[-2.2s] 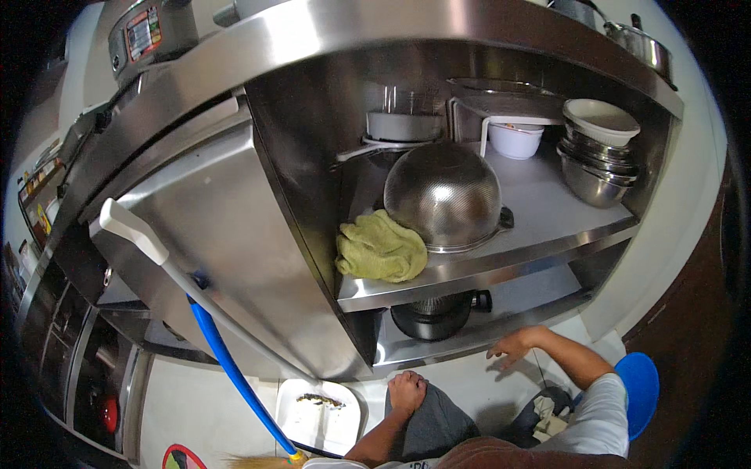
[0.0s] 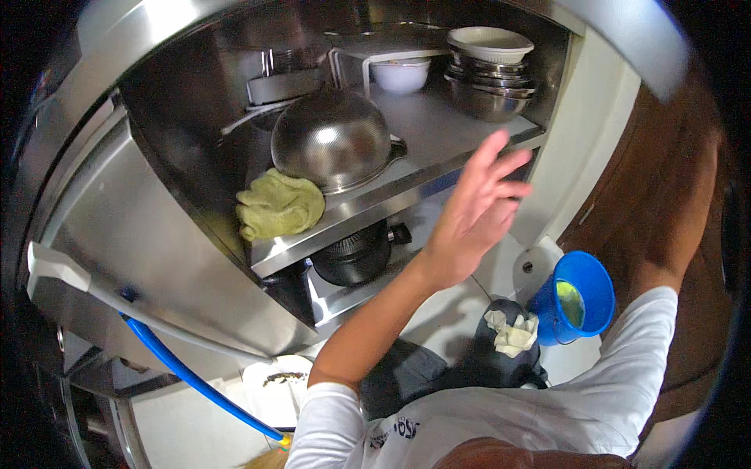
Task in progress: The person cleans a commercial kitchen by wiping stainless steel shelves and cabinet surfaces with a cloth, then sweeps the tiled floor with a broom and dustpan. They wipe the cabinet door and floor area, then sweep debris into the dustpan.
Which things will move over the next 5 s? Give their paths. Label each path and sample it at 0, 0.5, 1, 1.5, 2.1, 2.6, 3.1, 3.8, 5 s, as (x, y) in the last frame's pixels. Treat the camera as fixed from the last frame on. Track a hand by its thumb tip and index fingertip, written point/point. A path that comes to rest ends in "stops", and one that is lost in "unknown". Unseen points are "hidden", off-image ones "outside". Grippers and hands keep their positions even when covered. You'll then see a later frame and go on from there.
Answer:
stack of metal steamer pots and bowls: hidden (504, 217) (474, 229) (470, 239) (450, 212) (440, 208) (437, 211) (451, 199) (451, 199)
white cloth: (512, 333) (512, 333) (512, 333) (512, 333) (512, 333) (512, 333) (512, 333) (512, 333) (528, 277)
left hand: (500, 203)/(490, 139) (442, 241)/(490, 235) (417, 246)/(440, 237) (459, 296)/(454, 268) (368, 332)/(363, 327) (371, 329)/(367, 325) (370, 330)/(366, 326) (370, 330)/(368, 326) (345, 383)/(341, 377)

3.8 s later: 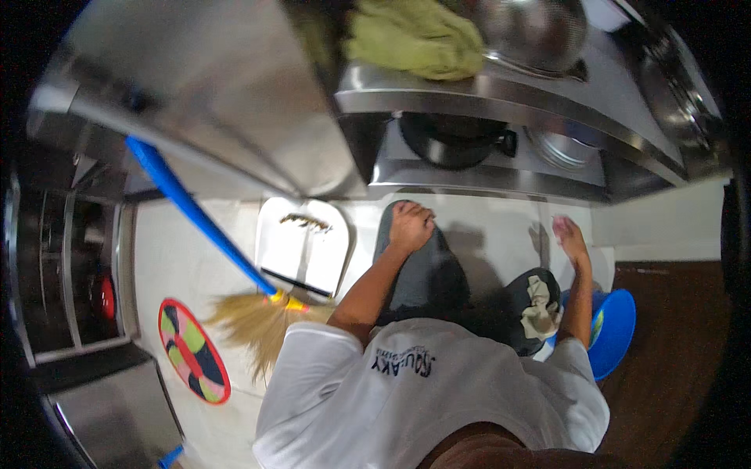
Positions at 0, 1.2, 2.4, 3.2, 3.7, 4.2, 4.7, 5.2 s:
green cloth: (413, 40) (413, 40) (433, 26) (563, 105) (700, 286) (595, 327) stops
white cloth: (539, 308) (608, 307) (419, 93) (543, 147) (663, 297) (646, 340) (594, 257) (532, 189)
left hand: (433, 220)/(433, 215) (373, 256)/(372, 247) (385, 262)/(384, 249) (379, 260)/(380, 246) (377, 256)/(376, 241) (468, 246)/(472, 235) (568, 233)/(582, 223) (506, 200)/(529, 197)
right hand: (559, 230)/(559, 221) (647, 313)/(650, 306) (361, 43)/(377, 1) (538, 139)/(542, 134) (695, 295)/(699, 303) (673, 329)/(668, 324) (619, 346)/(630, 326) (596, 402)/(588, 396)

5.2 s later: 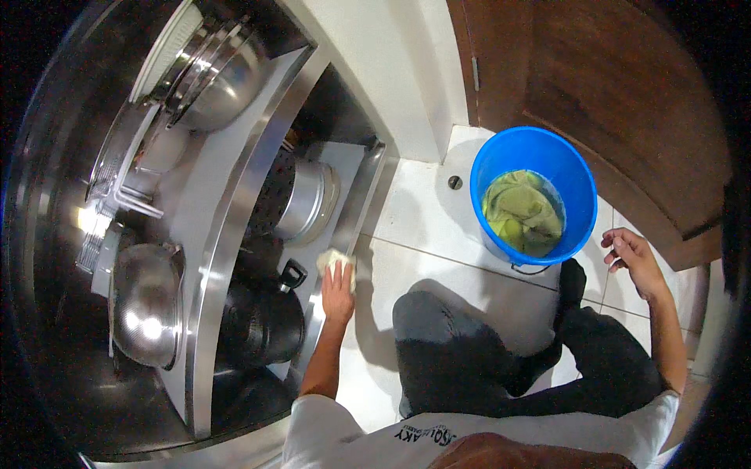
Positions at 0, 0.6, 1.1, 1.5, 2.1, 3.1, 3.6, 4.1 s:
white cloth: (337, 265) (395, 93) (403, 131) (375, 92) (434, 166) (392, 70) (427, 128) (415, 189)
left hand: (350, 288)/(349, 264) (398, 101)/(377, 88) (406, 120)/(391, 117) (389, 95)/(377, 94) (408, 147)/(402, 150) (397, 68)/(388, 68) (440, 106)/(440, 92) (442, 170)/(442, 174)
right hand: (617, 239)/(606, 243) (646, 264)/(633, 278) (646, 262)/(635, 278) (640, 266)/(629, 283) (641, 264)/(628, 282) (635, 260)/(622, 276) (627, 269)/(617, 285) (626, 272)/(616, 286)

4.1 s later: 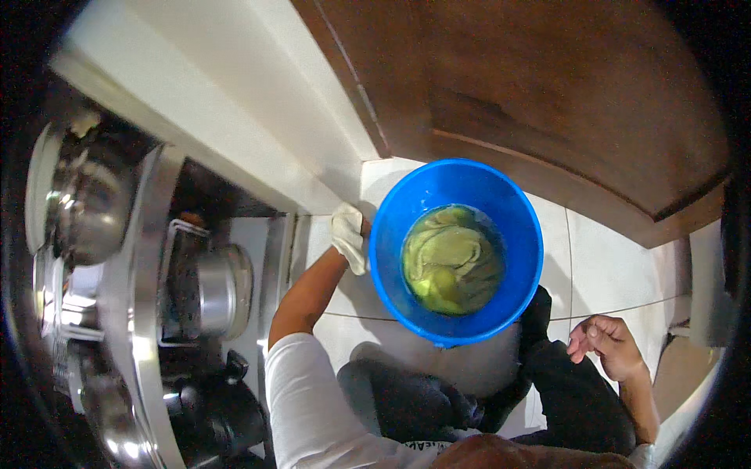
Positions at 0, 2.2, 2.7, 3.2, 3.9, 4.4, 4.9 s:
white cloth: (349, 236) (472, 237) stops
right hand: (592, 330)/(580, 343) (517, 416)/(519, 397) (538, 424)/(539, 404) (571, 209)/(573, 209) (549, 244)/(544, 243) (552, 232)/(549, 228) (552, 212)/(542, 218)

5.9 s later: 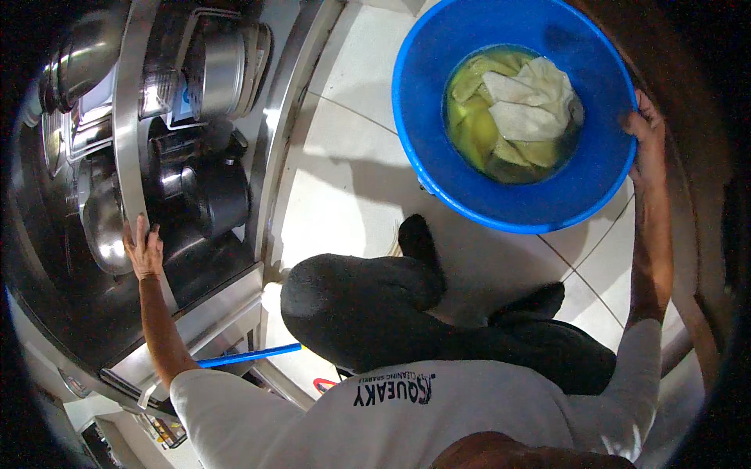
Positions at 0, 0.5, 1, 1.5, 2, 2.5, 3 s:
blue plastic bucket: (516, 114) (522, 104) (525, 107) (523, 107) (528, 113) (526, 110) (535, 118)
left hand: (152, 236)/(153, 223) (311, 133)/(313, 122) (314, 98)/(309, 93) (312, 91)/(308, 88) (316, 91)/(313, 88) (313, 94)/(307, 91) (310, 103)/(304, 101)
right hand: (625, 113)/(620, 92) (640, 97)/(644, 58) (642, 104)/(652, 74) (643, 102)/(651, 70) (650, 109)/(656, 78) (647, 106)/(654, 74) (655, 114)/(663, 88)

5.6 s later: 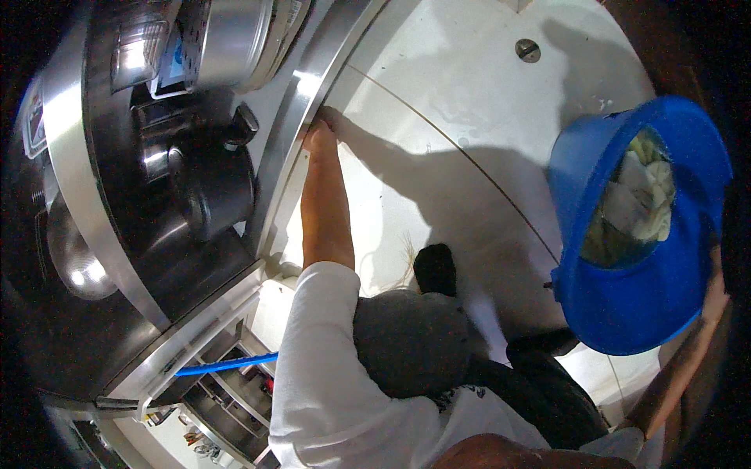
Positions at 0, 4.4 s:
left hand: (312, 116)/(316, 116) (306, 133)/(309, 128)

